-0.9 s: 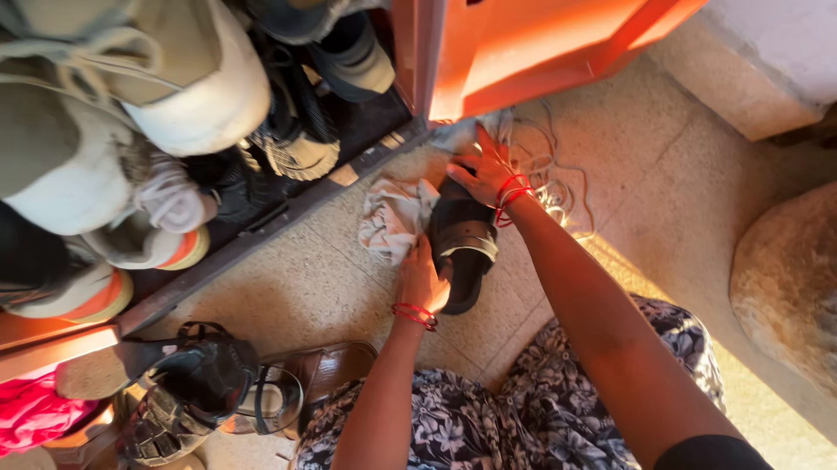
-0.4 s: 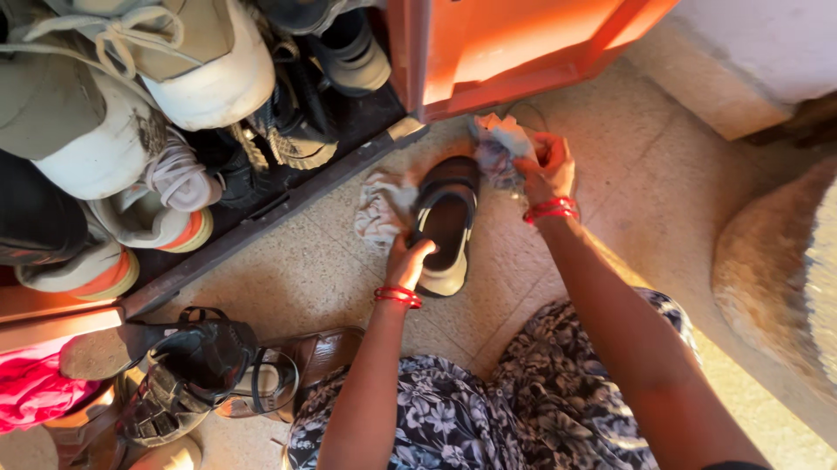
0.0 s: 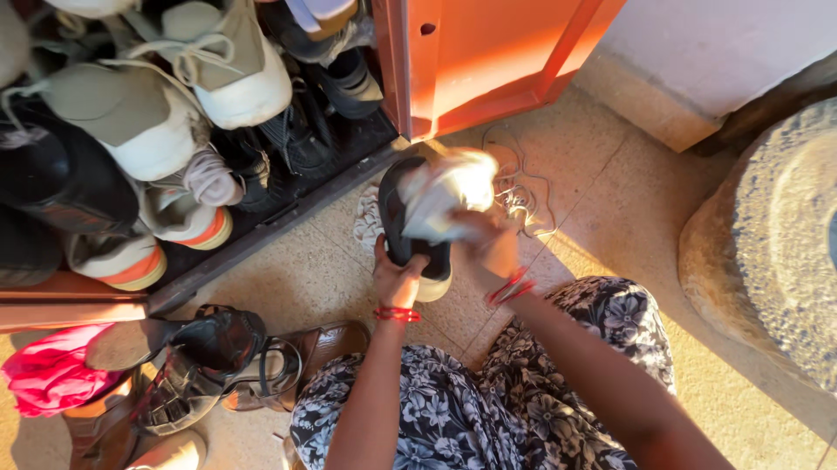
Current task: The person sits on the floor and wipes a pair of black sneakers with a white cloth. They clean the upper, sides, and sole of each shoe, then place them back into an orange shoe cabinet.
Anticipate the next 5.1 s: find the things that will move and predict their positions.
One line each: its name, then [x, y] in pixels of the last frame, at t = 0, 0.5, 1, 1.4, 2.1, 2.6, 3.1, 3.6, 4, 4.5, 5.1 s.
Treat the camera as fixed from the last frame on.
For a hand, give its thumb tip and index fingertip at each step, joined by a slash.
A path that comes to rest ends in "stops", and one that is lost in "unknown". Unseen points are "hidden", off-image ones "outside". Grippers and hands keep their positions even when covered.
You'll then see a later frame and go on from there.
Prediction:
black clog-style shoe: [411, 225] [386, 222] [393, 202] [401, 192] [433, 197] [447, 202] [414, 177] [424, 211] [417, 186] [422, 233] [400, 234]
white cleaning cloth: [447, 191] [446, 206] [448, 221] [437, 206] [486, 169] [513, 144] [479, 161] [443, 204] [388, 230] [448, 204] [427, 214]
left hand: [419, 256]/[381, 237] [408, 259]/[356, 235] [412, 246]/[351, 227] [417, 244]/[344, 212] [438, 249]/[382, 200] [437, 246]/[394, 195] [447, 243]/[365, 183] [439, 225]/[400, 204] [408, 211]/[387, 192] [413, 236]/[403, 200] [378, 228]/[367, 204]
right hand: [462, 233]/[454, 219] [418, 255]/[400, 235] [426, 263]/[417, 256] [438, 231]/[425, 219] [418, 215]/[406, 196] [510, 106]/[512, 97] [460, 143]/[460, 133] [429, 174]/[428, 161] [409, 228]/[404, 211] [463, 197]/[441, 179] [426, 208]/[413, 195]

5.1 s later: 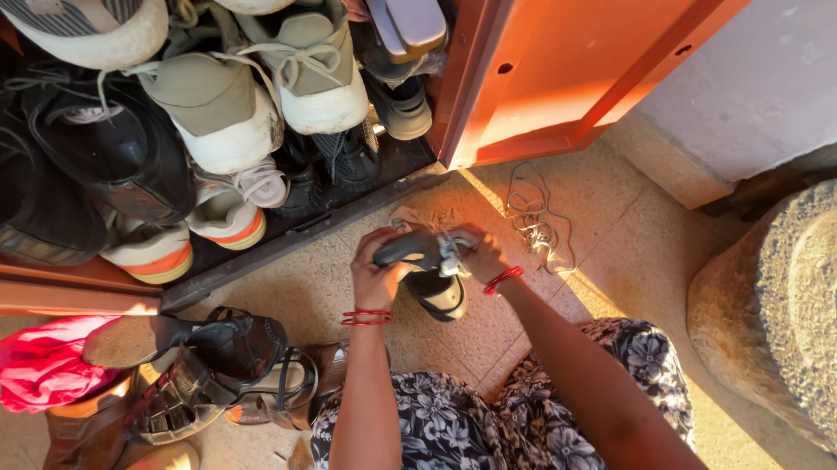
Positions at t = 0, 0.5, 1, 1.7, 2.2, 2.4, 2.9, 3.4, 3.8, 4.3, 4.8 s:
black clog-style shoe: [425, 268] [417, 261] [427, 259] [431, 270] [434, 258] [432, 263] [428, 260] [436, 264] [467, 245] [407, 271] [400, 257]
white cleaning cloth: [452, 251] [436, 238] [442, 235] [466, 247] [424, 257] [420, 267] [435, 252] [465, 227] [509, 211] [433, 227] [371, 279]
left hand: [404, 259]/[397, 235] [402, 265]/[393, 233] [418, 267]/[407, 228] [412, 261]/[400, 243] [416, 288]/[383, 259] [414, 293]/[386, 266] [416, 288]/[388, 267] [416, 288]/[392, 268] [437, 279]/[420, 253] [426, 295]/[400, 272] [411, 285]/[388, 276]
right hand: [449, 244]/[439, 230] [437, 251]/[438, 241] [437, 251]/[440, 233] [465, 242]/[471, 239] [418, 271]/[415, 259] [420, 277]/[413, 255] [435, 254]/[424, 241] [470, 225]/[465, 211] [513, 199]/[502, 195] [414, 234]/[417, 207] [372, 335]/[356, 330]

